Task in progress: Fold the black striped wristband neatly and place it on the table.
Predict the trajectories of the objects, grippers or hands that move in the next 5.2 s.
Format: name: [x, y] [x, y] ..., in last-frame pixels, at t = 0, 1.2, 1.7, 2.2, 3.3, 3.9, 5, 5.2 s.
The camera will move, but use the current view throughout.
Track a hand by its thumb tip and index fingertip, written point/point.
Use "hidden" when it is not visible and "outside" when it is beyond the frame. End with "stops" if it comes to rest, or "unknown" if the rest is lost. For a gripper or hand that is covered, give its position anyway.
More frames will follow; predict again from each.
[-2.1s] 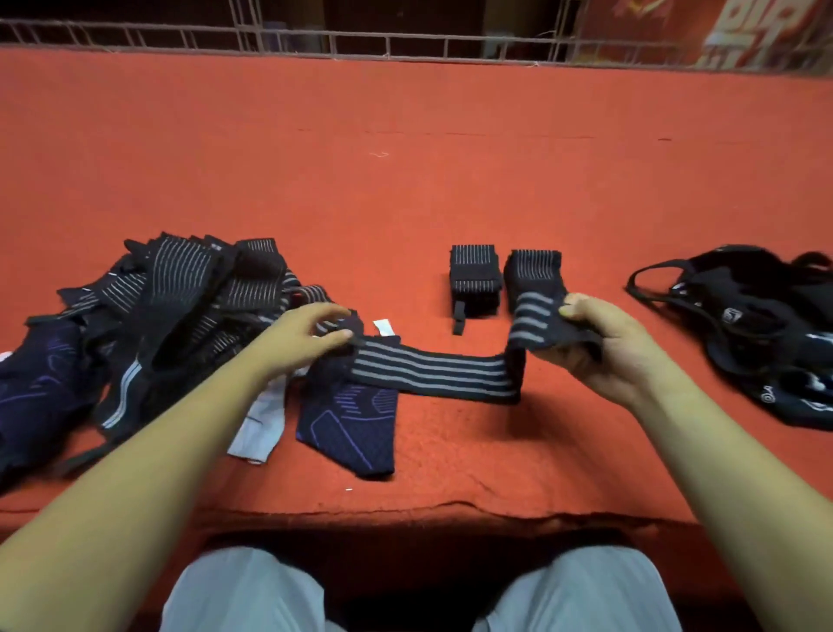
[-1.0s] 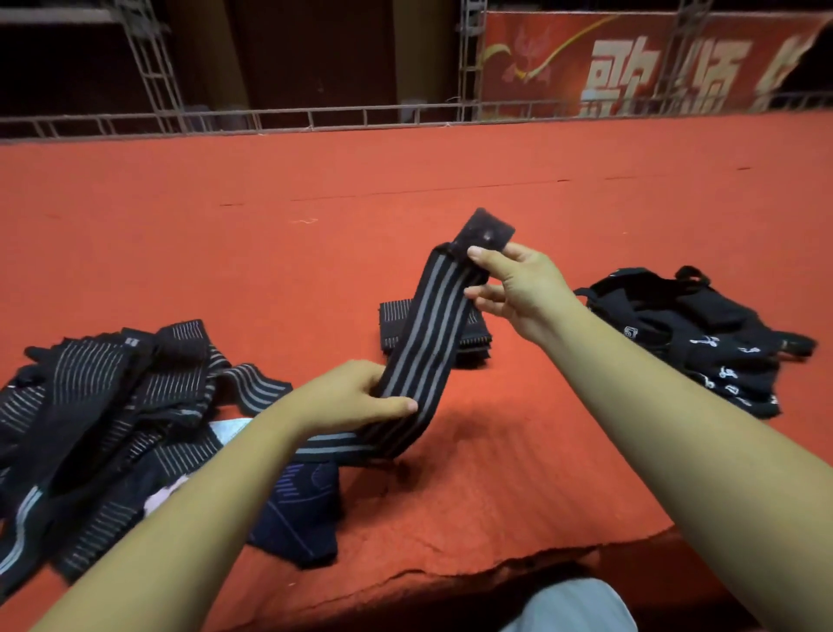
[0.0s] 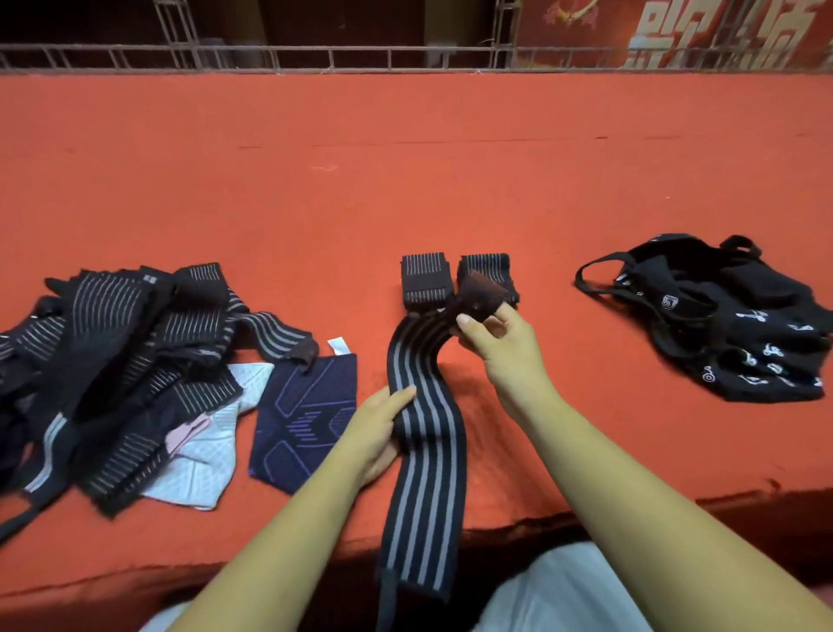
black wristband with wide grey stripes: [429, 430] [421, 453] [424, 441] [423, 419] [419, 436] [437, 403] [464, 425] [440, 436]
left hand: [415, 390]/[429, 386] [423, 398]/[423, 374] [428, 405]/[429, 376] [420, 395]/[431, 394] [401, 390]/[410, 386] [428, 410]/[428, 383] [443, 477]/[470, 454] [442, 401]/[458, 413]
right hand: [458, 318]/[459, 305] [444, 388]/[410, 378] [416, 330]/[418, 318] [435, 305]/[438, 284] [456, 447]/[435, 439] [479, 305]/[478, 306] [490, 251]/[488, 260] [466, 228]/[466, 236]

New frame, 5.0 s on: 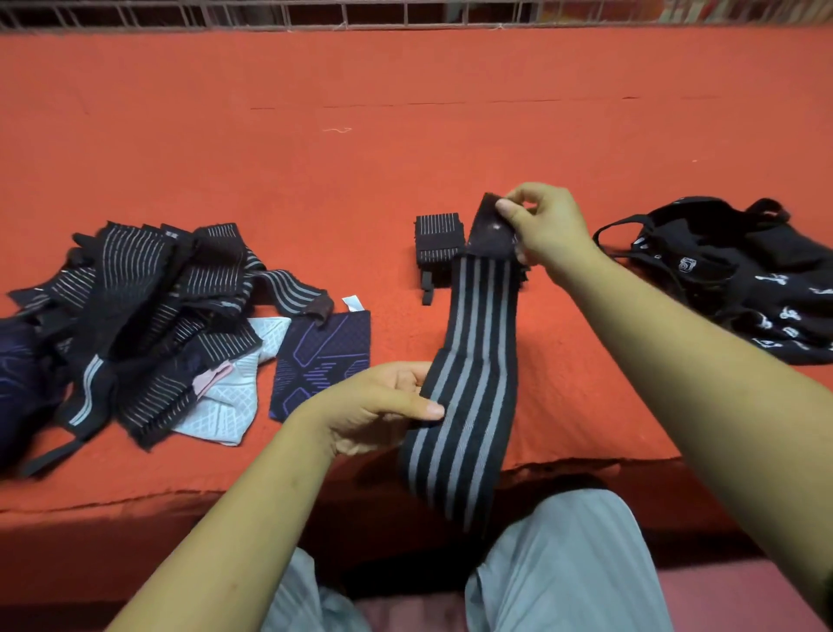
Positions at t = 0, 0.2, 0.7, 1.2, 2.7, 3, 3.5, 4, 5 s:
black wristband with wide grey stripes: [474, 371] [450, 381] [445, 382] [446, 401] [436, 410] [436, 404] [443, 407] [447, 359] [446, 343]
left hand: [452, 414]/[478, 395] [453, 349]/[468, 360] [416, 319]/[452, 328] [396, 312]/[442, 315] [420, 336]/[427, 341] [420, 342]/[425, 334] [435, 349]/[437, 337] [433, 347]/[452, 355] [439, 330]/[439, 331]
right hand: [505, 205]/[502, 214] [482, 179]/[481, 187] [462, 241]/[455, 239] [433, 351]/[429, 343] [446, 403]/[438, 385] [447, 363]/[462, 363] [444, 349]/[457, 328] [460, 328]/[466, 309] [461, 350]/[476, 348]

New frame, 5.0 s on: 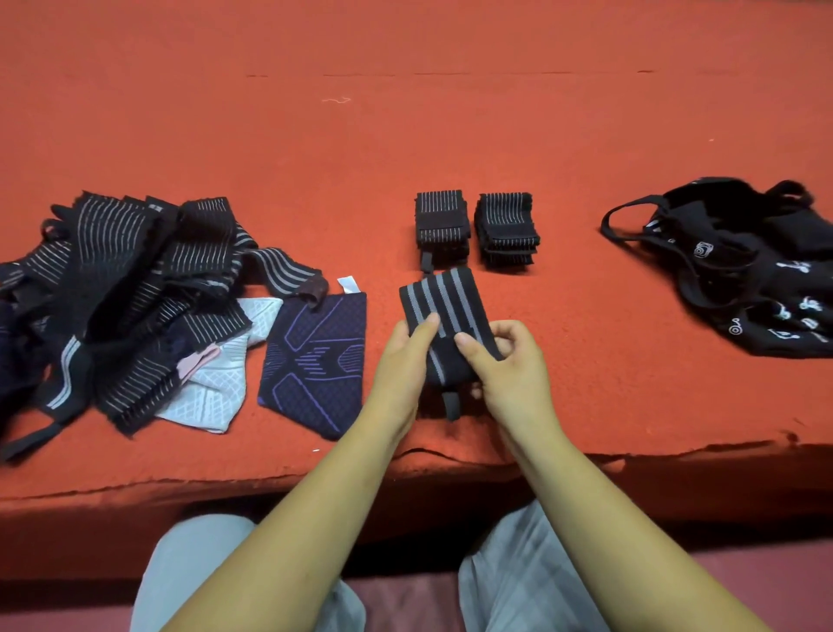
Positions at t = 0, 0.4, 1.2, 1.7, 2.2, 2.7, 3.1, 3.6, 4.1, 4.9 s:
black wristband with wide grey stripes: [446, 328] [474, 252] [502, 214] [508, 211] stops
black wristband with wide grey stripes: [282, 271] [282, 271] [282, 271] [282, 271] [282, 271] [270, 267] [260, 263] [291, 241] [283, 217] [289, 248]
navy sleeve with purple pattern: [314, 361] [314, 361] [314, 361] [314, 361] [314, 361] [314, 361] [314, 361] [319, 356] [318, 371] [299, 378]
left hand: [439, 315]/[439, 316] [468, 261]/[453, 255] [493, 224]/[479, 217] [431, 229]/[431, 226] [206, 309]/[208, 296] [214, 340]/[193, 296] [215, 339]/[191, 297] [228, 316]/[219, 298] [333, 332]/[310, 331] [348, 320]/[328, 282]
right hand: [462, 336]/[478, 334] [497, 274]/[501, 265] [522, 227]/[519, 230] [527, 222]/[524, 219] [314, 301]/[323, 287] [285, 294]/[302, 285] [302, 269]/[299, 265] [363, 244]/[357, 250] [361, 239]/[352, 236] [364, 246]/[358, 240]

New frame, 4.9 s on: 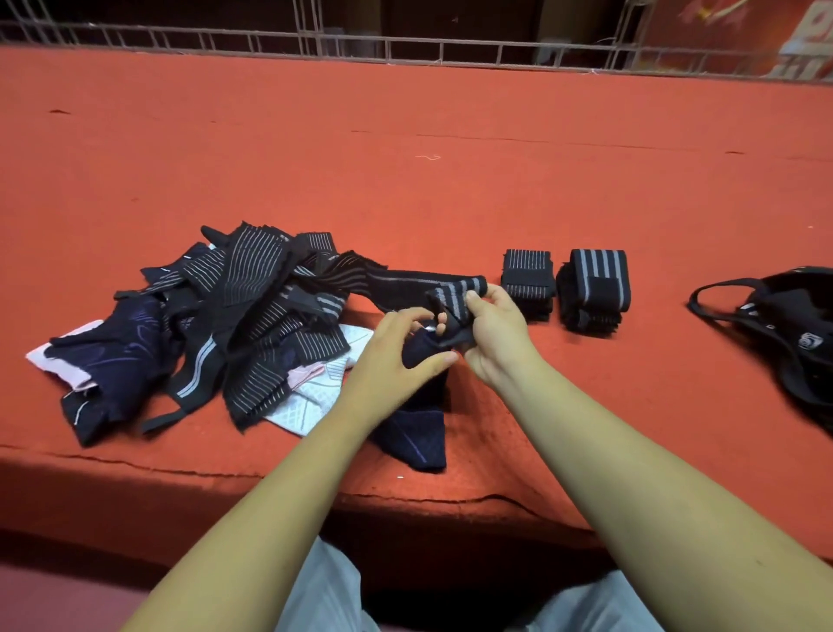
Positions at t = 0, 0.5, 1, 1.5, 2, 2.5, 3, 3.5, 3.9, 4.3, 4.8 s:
black wristband with wide grey stripes: [404, 288] [390, 308] [412, 306] [413, 277] [502, 230] [504, 380] [500, 387] [498, 400] [498, 406] [507, 392] [518, 349]
navy sleeve with purple pattern: [416, 407] [419, 422] [407, 440] [387, 371] stops
left hand: [452, 360]/[436, 323] [429, 375]/[415, 393] [403, 418]/[385, 434] [412, 326]/[376, 278] [450, 247]/[470, 231] [521, 332]/[543, 326] [496, 306]/[523, 300] [449, 280]/[510, 301] [494, 305]/[508, 304] [511, 331]/[522, 334] [520, 330]/[543, 358]
right hand: [470, 295]/[466, 289] [460, 313]/[452, 310] [492, 305]/[483, 302] [481, 263]/[478, 268] [589, 208]/[580, 198] [560, 244]/[566, 226] [524, 271]/[543, 262] [502, 308]/[531, 274] [504, 319]/[533, 277] [527, 269]/[538, 273] [555, 234]/[560, 237]

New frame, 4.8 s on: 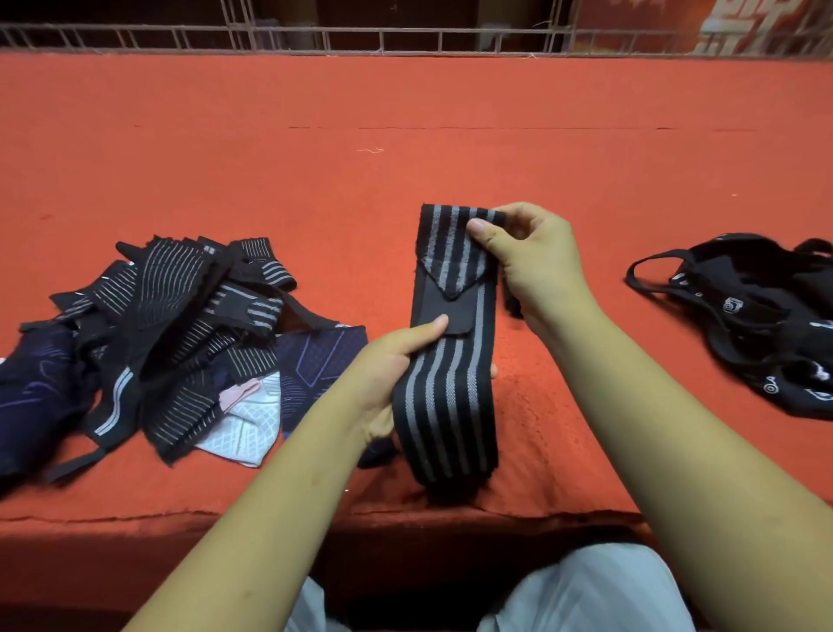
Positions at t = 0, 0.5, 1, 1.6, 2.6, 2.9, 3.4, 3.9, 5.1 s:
black wristband with wide grey stripes: [449, 345] [439, 406] [436, 400] [472, 348] [446, 361] [469, 339] [471, 292] [471, 242] [465, 252]
left hand: [448, 326]/[475, 352] [391, 349]/[430, 356] [428, 355]/[431, 347] [451, 337]/[470, 338] [424, 344]/[434, 337] [451, 348]/[461, 344] [451, 307]/[461, 303] [461, 241]/[453, 246] [261, 331]/[252, 311]
right hand: [474, 223]/[479, 226] [450, 372]/[448, 355] [437, 400]/[445, 390] [491, 310]/[499, 285] [451, 373]/[472, 349] [481, 345]/[497, 315] [479, 320]/[489, 307] [477, 256]/[485, 254] [361, 331]/[369, 319]

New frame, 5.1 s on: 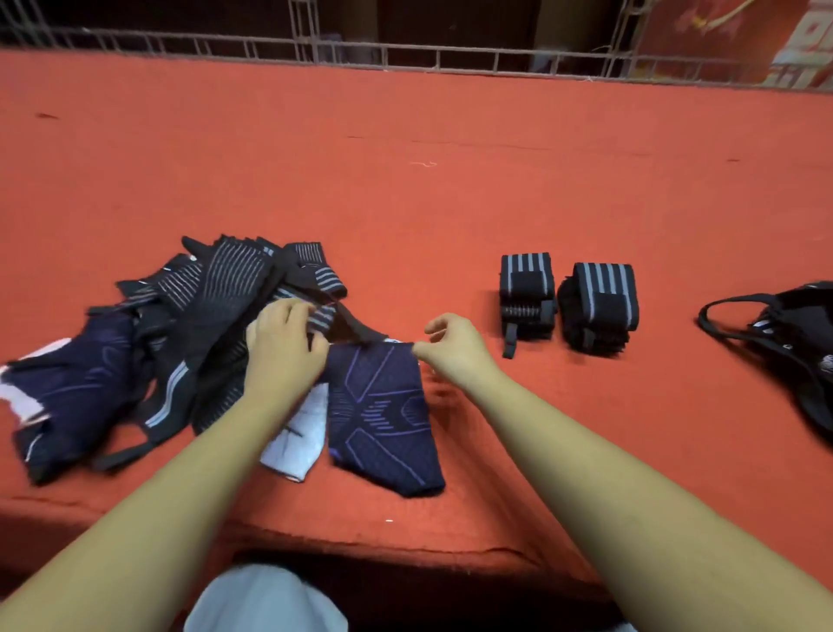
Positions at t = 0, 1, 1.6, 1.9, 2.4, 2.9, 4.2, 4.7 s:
black wristband with thin white stripes: [358, 326] [368, 280] [465, 361] [468, 409] [447, 412] [490, 428] [514, 435] [496, 435]
long black wrap with double grey stripe: [212, 317] [212, 317] [258, 346] [280, 358] [280, 358] [294, 358] [313, 364] [313, 364]
left hand: [314, 339]/[307, 318] [318, 357]/[291, 323] [397, 365]/[400, 349] [422, 387]/[414, 382] [396, 388]/[388, 337] [390, 367]/[362, 363] [474, 423]/[464, 417] [451, 427]/[441, 415]
right hand: [414, 350]/[422, 338] [416, 288]/[408, 293] [535, 360]/[516, 340] [570, 390]/[605, 359] [442, 417]/[447, 417] [507, 433]/[509, 440] [529, 430]/[539, 414] [499, 447]/[510, 443]

